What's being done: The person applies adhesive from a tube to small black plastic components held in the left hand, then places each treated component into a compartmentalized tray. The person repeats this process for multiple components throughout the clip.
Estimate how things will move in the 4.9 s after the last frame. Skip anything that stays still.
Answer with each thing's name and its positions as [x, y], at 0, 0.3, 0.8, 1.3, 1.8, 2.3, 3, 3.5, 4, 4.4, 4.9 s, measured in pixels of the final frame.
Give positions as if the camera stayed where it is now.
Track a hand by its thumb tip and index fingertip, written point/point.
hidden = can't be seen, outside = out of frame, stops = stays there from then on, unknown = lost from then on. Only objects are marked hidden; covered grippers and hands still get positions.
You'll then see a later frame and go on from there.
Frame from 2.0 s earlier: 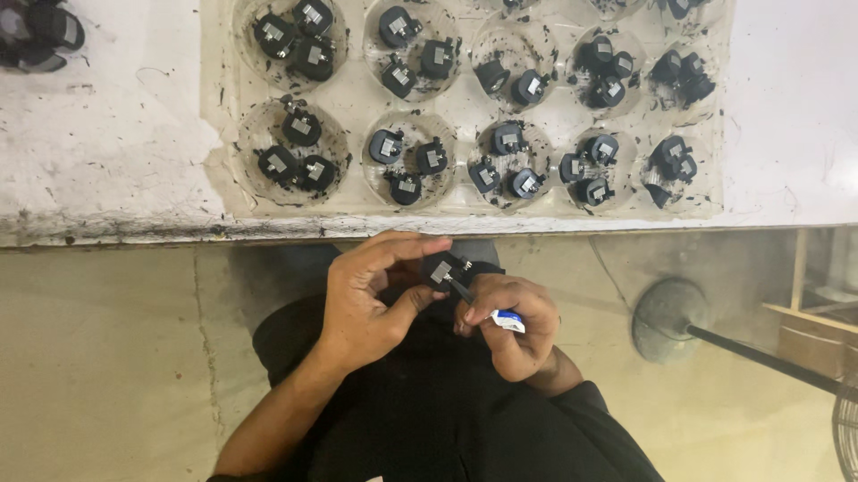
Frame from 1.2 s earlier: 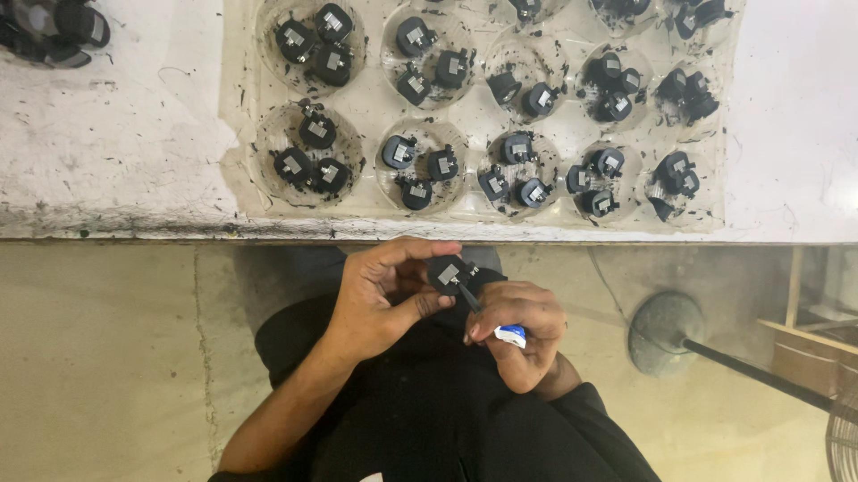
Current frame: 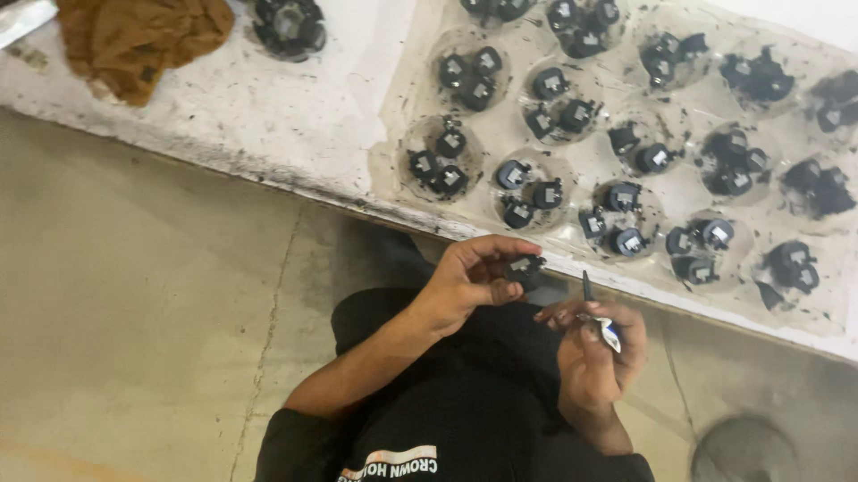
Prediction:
crumpled blue and white adhesive tube: [602, 325] [605, 323] [578, 343] [575, 360] [573, 353] [570, 355] [603, 358] [659, 342] [646, 329] [634, 322] [628, 339]
small black plastic component: [524, 270] [537, 269] [534, 284] [527, 310] [527, 319] [525, 313] [527, 297] [645, 142] [661, 113] stops
small black plastic component: [622, 138] [622, 138] [622, 138] [622, 138] [622, 138] [622, 138] [622, 138] [622, 138] [622, 138] [591, 174] [550, 221]
left hand: [516, 289]/[527, 251] [528, 285]/[543, 248] [523, 299]/[542, 259] [512, 317]/[532, 296] [513, 320]/[532, 305] [509, 310]/[535, 310] [513, 309]/[525, 280] [633, 154]/[669, 123] [629, 103]/[657, 107] [630, 154]/[642, 128] [556, 200]/[577, 195]
right hand: [590, 332]/[594, 311] [598, 338]/[622, 304] [563, 349]/[588, 331] [555, 355]/[578, 348] [549, 365]/[574, 345] [548, 368]/[572, 351] [571, 359]/[604, 347] [651, 343]/[663, 328] [639, 330]/[637, 320] [627, 322]/[626, 298] [621, 333]/[607, 325]

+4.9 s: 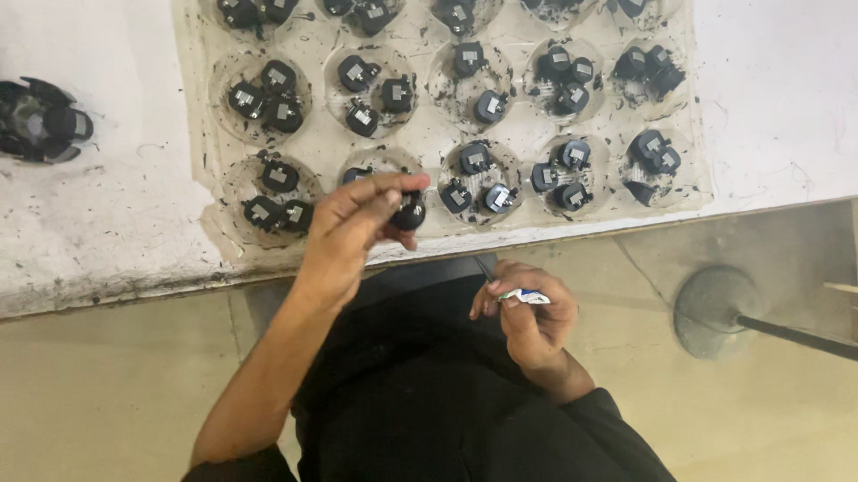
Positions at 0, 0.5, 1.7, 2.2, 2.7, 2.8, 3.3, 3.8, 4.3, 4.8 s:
crumpled blue and white adhesive tube: [519, 295] [491, 332] [486, 340] [499, 325] [493, 318] [501, 306] [491, 277] [481, 270] [475, 296] [469, 323]
small black plastic component: [408, 210] [421, 280] [427, 281] [434, 289] [423, 285] [419, 286] [405, 279] [404, 278] [405, 286] [412, 304]
left hand: [397, 192]/[418, 177] [418, 296]/[415, 252] [432, 304]/[426, 255] [440, 310]/[436, 266] [420, 306]/[421, 262] [414, 304]/[416, 262] [391, 296]/[401, 261] [396, 293]/[409, 260] [390, 301]/[402, 268] [393, 315]/[414, 287]
right hand: [512, 291]/[496, 289] [476, 327]/[462, 332] [481, 334]/[459, 338] [487, 319]/[471, 322] [509, 329]/[481, 295] [510, 320]/[495, 287] [494, 284]/[512, 270] [487, 273]/[492, 258] [473, 303]/[469, 278] [461, 319]/[444, 324]

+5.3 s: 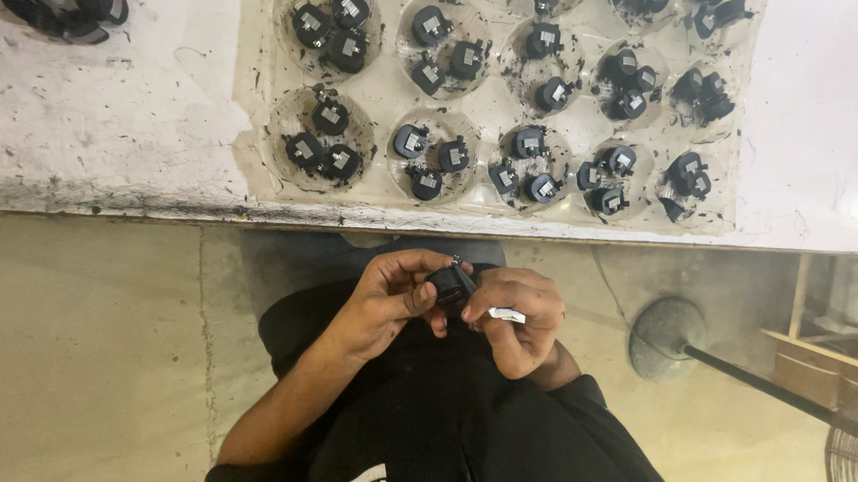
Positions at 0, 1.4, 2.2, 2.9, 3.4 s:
crumpled blue and white adhesive tube: [501, 312] [507, 296] [556, 296] [557, 252] [335, 270]
small black plastic component: [448, 284] [453, 265] [515, 80] stops
left hand: [432, 285]/[453, 266] [438, 276]/[450, 250] [529, 99]/[505, 65] [511, 217]/[503, 193] [322, 273]/[299, 258]
right hand: [494, 309]/[476, 312] [501, 301]/[480, 300] [543, 292]/[530, 285] [562, 270]/[564, 231] [347, 298]/[328, 248]

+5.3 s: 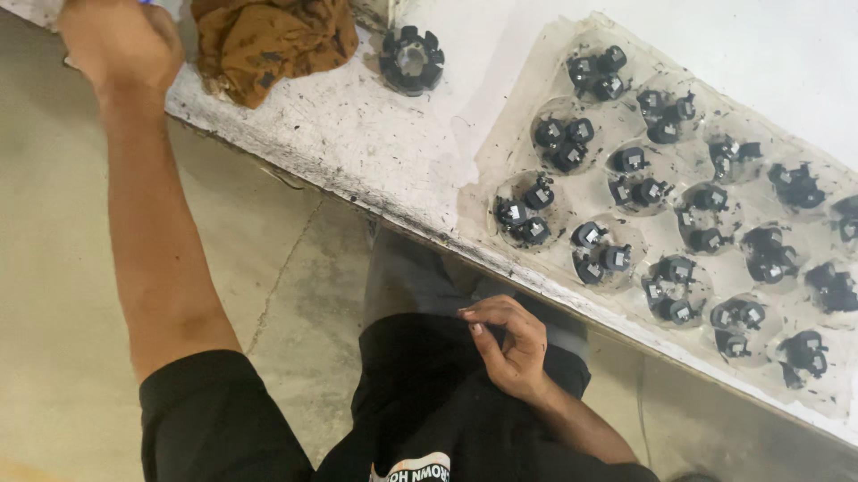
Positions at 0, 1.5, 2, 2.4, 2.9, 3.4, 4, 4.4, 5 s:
full blue and white adhesive tube: hidden [631, 360] [713, 409] outside [786, 451] [687, 385] [655, 392] [652, 387] [656, 384]
small black plastic component: [767, 269] [767, 269] [767, 269] [761, 271] [751, 275] [634, 332] [611, 322] stops
right hand: [475, 322]/[472, 318] [599, 368]/[620, 350] [711, 430]/[715, 406] outside [775, 472]/[790, 455] [700, 416]/[703, 392] [658, 406]/[697, 425] [666, 400]/[695, 424] [675, 398]/[698, 424]

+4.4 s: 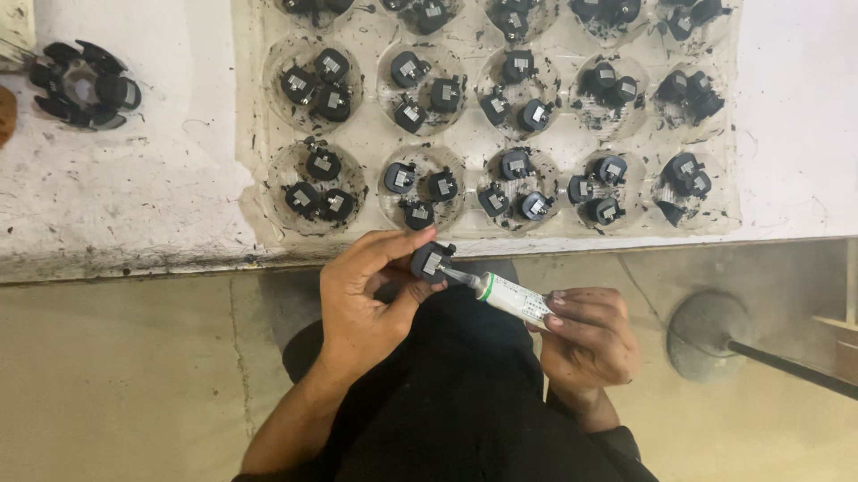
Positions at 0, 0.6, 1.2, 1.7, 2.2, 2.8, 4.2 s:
full blue and white adhesive tube: [512, 299] [509, 296] [512, 295] [536, 298] [526, 297] [522, 299] [705, 311]
small black plastic component: [430, 262] [429, 258] [430, 252] [453, 265] [452, 269] [446, 269] [611, 126]
left hand: [435, 277]/[431, 231] [437, 277]/[430, 227] [438, 271]/[429, 222] [455, 286]/[453, 239] [451, 290]/[458, 248] [427, 278]/[462, 257] [567, 89]/[579, 77]
right hand: [533, 303]/[556, 320] [533, 300]/[554, 321] [536, 298]/[555, 320] [549, 302]/[574, 323] [549, 301]/[568, 326] [553, 305]/[568, 325] [712, 339]/[732, 327]

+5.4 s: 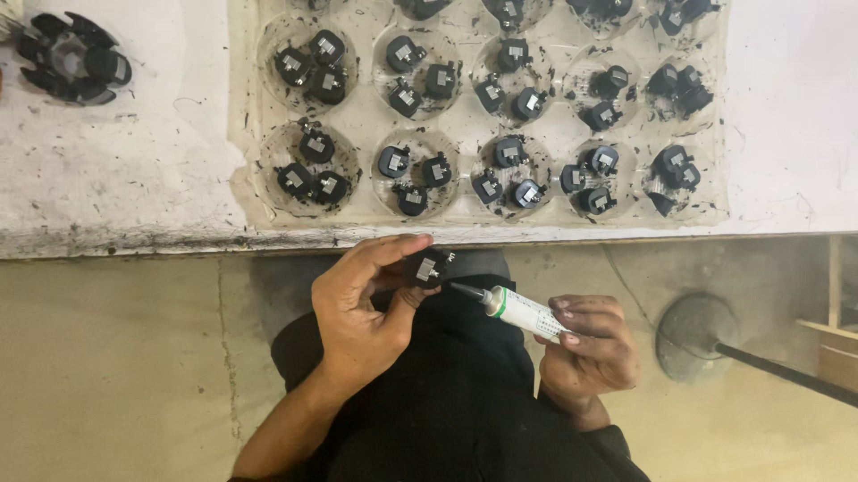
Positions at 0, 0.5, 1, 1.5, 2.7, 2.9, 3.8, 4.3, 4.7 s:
full blue and white adhesive tube: [524, 313] [510, 309] [510, 307] [535, 309] [632, 311] [670, 313] [669, 293] [636, 300] [649, 281]
small black plastic component: [428, 268] [426, 265] [425, 259] [450, 270] [461, 207] [499, 135] [538, 96] [553, 81] hidden
small black plastic component: [611, 82] [611, 82] [611, 82] [611, 82] [611, 82] [611, 82] hidden hidden [657, 130]
left hand: [427, 280]/[424, 241] [427, 281]/[427, 235] [428, 277]/[424, 229] [450, 290]/[449, 244] [470, 228]/[458, 182] [501, 158]/[498, 113] [587, 70]/[594, 69] [619, 84]/[630, 38] [636, 150]/[650, 115]
right hand: [537, 314]/[568, 335] [541, 311]/[552, 335] [536, 313]/[553, 335] [542, 313]/[572, 334] [637, 325]/[662, 340] [681, 327]/[704, 345] [675, 316]/[701, 328] [641, 322]/[669, 331] [656, 309]/[680, 304]

